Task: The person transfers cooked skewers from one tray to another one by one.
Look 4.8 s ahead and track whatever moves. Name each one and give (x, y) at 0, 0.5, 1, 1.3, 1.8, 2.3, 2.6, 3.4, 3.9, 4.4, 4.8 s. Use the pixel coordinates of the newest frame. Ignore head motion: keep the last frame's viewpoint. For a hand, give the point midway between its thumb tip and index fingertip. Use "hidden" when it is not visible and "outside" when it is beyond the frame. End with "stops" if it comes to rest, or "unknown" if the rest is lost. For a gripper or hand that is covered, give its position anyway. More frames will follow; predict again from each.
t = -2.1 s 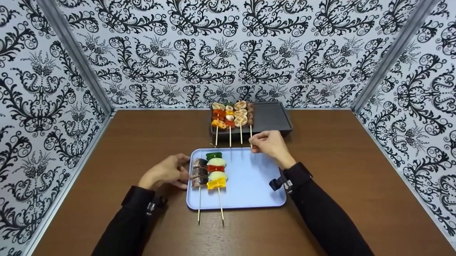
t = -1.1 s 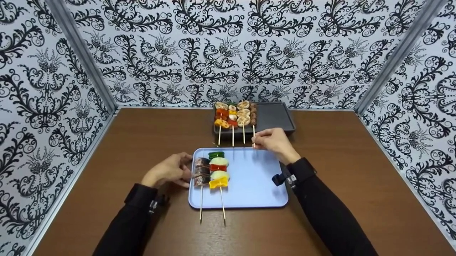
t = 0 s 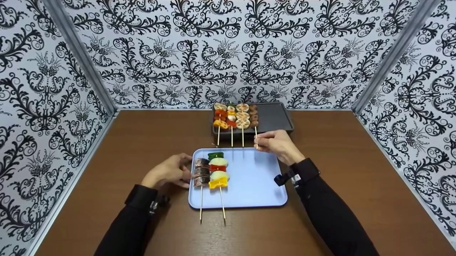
brown meatball skewer: (254, 122) (258, 123) (257, 124) (257, 125) (257, 128) (259, 133) (260, 135) (256, 141) (255, 146) (253, 152) (251, 157)
right hand: (257, 142) (259, 144) (258, 147) (258, 149) (258, 154) (260, 159) (262, 162) (260, 171) (259, 176) (258, 183) (256, 187)

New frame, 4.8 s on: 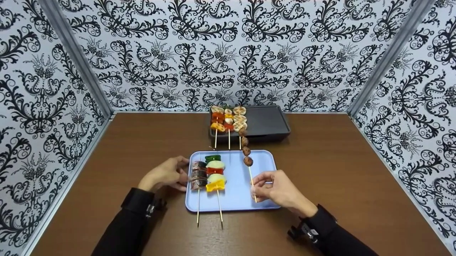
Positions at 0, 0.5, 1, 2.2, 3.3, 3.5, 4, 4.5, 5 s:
brown meatball skewer: (248, 159) (245, 167) (242, 173) (232, 180) stops
right hand: (254, 190) (252, 197) (248, 204) (239, 208) (235, 210) (234, 210) (235, 207) (241, 198) (249, 184)

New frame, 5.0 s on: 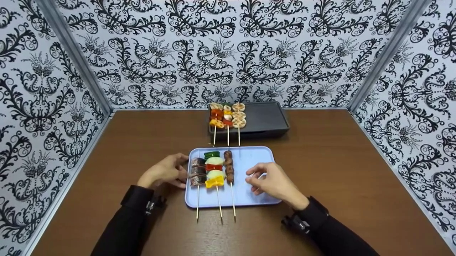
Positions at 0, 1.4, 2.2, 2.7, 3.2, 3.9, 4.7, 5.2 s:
right hand: (248, 180) (252, 146) (244, 135) (240, 136) (240, 137) (243, 140) (247, 143) (247, 145)

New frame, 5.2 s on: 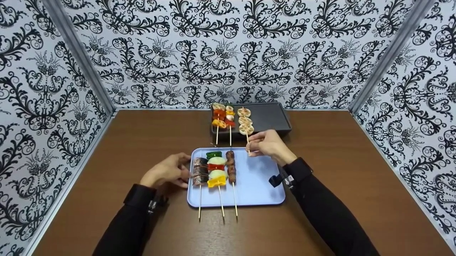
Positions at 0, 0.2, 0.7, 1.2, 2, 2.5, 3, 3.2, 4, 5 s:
lotus root slice skewer: (247, 129) (247, 130) (249, 134) (249, 142) (249, 155) (248, 161) (249, 167) (248, 169) (247, 175) (244, 178)
right hand: (249, 146) (250, 148) (253, 153) (255, 163) (255, 179) (254, 185) (255, 191) (255, 193) (253, 197) (249, 200)

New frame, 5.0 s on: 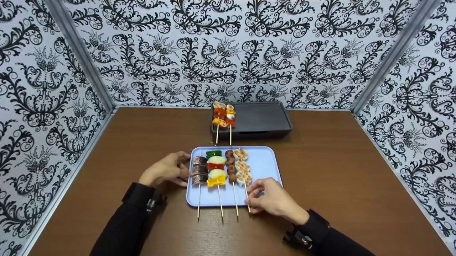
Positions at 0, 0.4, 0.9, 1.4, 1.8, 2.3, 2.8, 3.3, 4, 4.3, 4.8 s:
left hand: (192, 170) (192, 170) (192, 170) (191, 169) (191, 169) (191, 170) (190, 169) (188, 161) (207, 138) (217, 136) (220, 136)
right hand: (248, 200) (248, 199) (251, 193) (265, 177) (276, 168) stops

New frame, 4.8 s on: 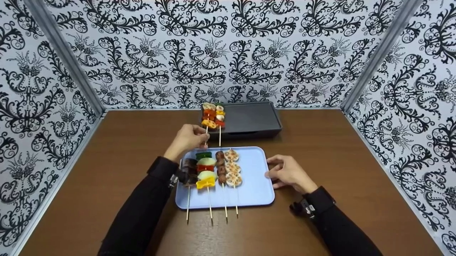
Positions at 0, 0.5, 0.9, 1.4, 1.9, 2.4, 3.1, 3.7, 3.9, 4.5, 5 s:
skewer with lotus root, red and orange pieces: (208, 122) (208, 123) (207, 122) (205, 122) (212, 129) (223, 139) (243, 160) (251, 169) (254, 171) (261, 175) (262, 176)
left hand: (209, 137) (208, 139) (206, 138) (204, 140) (211, 150) (221, 162) (242, 182) (253, 193) (258, 196) (267, 202) (262, 192)

